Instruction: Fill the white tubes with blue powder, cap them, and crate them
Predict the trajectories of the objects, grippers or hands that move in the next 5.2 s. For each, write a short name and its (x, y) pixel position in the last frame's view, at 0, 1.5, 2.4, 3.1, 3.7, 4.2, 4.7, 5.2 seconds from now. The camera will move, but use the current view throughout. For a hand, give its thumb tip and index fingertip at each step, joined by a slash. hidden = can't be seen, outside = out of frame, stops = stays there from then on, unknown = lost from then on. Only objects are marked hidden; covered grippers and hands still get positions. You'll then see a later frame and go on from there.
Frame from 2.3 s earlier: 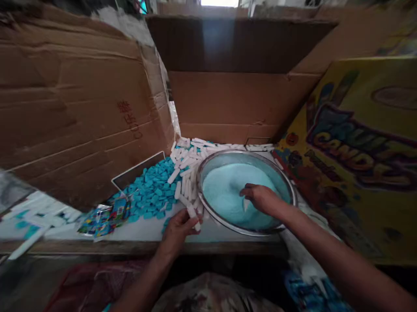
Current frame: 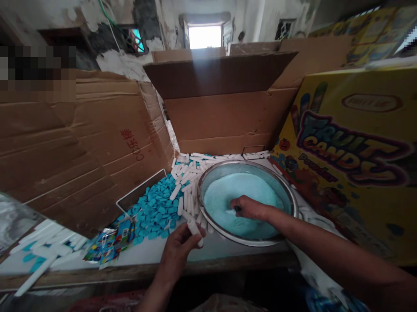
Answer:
white plastic tube: (195, 231) (232, 213) (228, 208) (227, 207) (228, 208) (229, 209) stops
small white scoop: (231, 211) (244, 199) hidden (235, 200) (239, 192) (238, 196) stops
left hand: (202, 234)/(201, 229) (235, 217)/(235, 220) (232, 211)/(230, 211) (232, 210)/(230, 209) (231, 212)/(230, 213) (232, 214)/(233, 213) stops
right hand: (239, 214)/(233, 215) (255, 194)/(246, 199) (239, 219)/(235, 219) (246, 202)/(239, 204) (246, 191)/(241, 191) (245, 190)/(236, 192) stops

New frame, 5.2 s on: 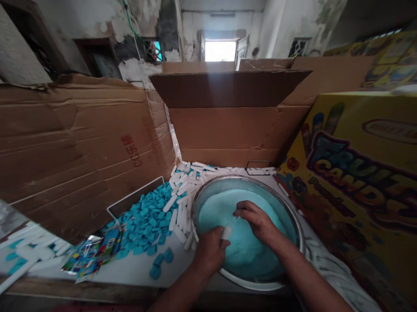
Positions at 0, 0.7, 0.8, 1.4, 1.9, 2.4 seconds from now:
small white scoop: (234, 221) (234, 221) (234, 221) (242, 213) (235, 238) (235, 238)
right hand: (245, 215)/(231, 217) (243, 215)/(232, 217) (244, 215)/(232, 217) (247, 210)/(239, 210) (251, 212)/(246, 207) (327, 271)/(317, 262)

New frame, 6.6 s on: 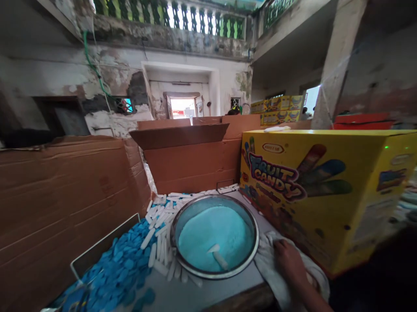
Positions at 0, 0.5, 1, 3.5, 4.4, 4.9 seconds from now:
white plastic tube: (221, 261) (221, 261) (221, 261) (195, 243) outside outside
right hand: (280, 249)/(274, 251) (279, 249)/(274, 249) (278, 248)/(274, 249) (280, 251)/(275, 252) (172, 295)/(164, 300) (160, 278)/(154, 275)

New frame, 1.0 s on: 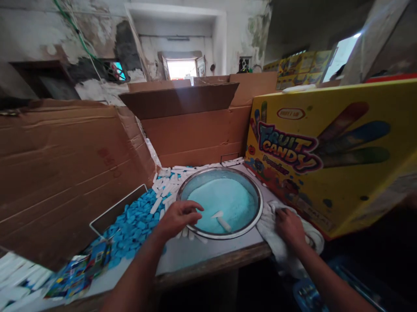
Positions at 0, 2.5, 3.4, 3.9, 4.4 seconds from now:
white plastic tube: (223, 224) (200, 210) (132, 275) (135, 281) (136, 284)
left hand: (201, 216)/(203, 213) (210, 212)/(208, 209) (128, 271)/(134, 266) (129, 280)/(135, 277) (131, 285)/(136, 281)
right hand: (280, 215)/(275, 215) (281, 217)/(276, 217) (181, 248)/(174, 251) (170, 236)/(165, 233) (161, 250)/(162, 248)

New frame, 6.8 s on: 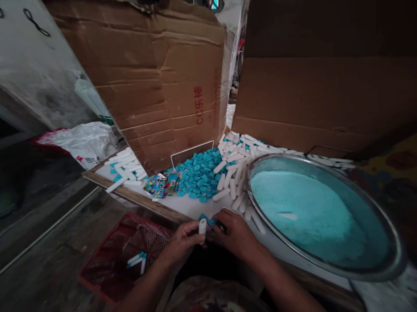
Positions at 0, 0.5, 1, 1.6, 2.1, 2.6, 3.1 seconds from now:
white plastic tube: (203, 229) (208, 244) (209, 257) (208, 258) (199, 240) (208, 255) (211, 264)
blue plastic cap: (225, 223) (227, 219) (227, 219) (227, 219) (225, 219) (226, 250) (225, 259)
blue plastic cap: (210, 223) (218, 240) (224, 251) (219, 251) (211, 232) (219, 253) (219, 264)
left hand: (206, 238)/(211, 231) (209, 248)/(214, 248) (215, 251)/(212, 263) (214, 247)/(209, 262) (206, 240)/(205, 246) (214, 256)/(210, 264) (220, 289)/(213, 282)
right hand: (214, 225)/(212, 228) (225, 236)/(221, 240) (226, 252)/(227, 255) (225, 252)/(223, 258) (230, 221)/(224, 218) (227, 252)/(223, 253) (225, 266)/(218, 268)

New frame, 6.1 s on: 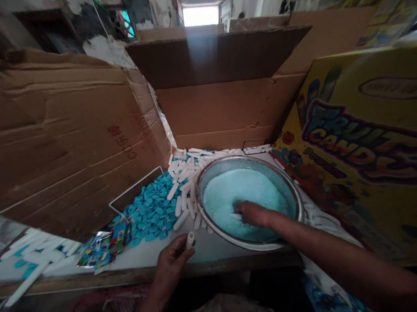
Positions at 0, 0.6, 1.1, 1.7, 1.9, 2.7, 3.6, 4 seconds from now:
small white scoop: (236, 215) (237, 217) (235, 214) (233, 211) (236, 208) (256, 198) (248, 198) (243, 198)
white plastic tube: (190, 241) (192, 241) (193, 239) (196, 234) (202, 229) (236, 207) stops
left hand: (194, 248)/(192, 238) (195, 249)/(194, 237) (196, 246)/(195, 235) (200, 242)/(199, 231) (206, 237)/(205, 225) (236, 215)/(240, 211) (237, 216)/(238, 215) (236, 215)/(235, 215)

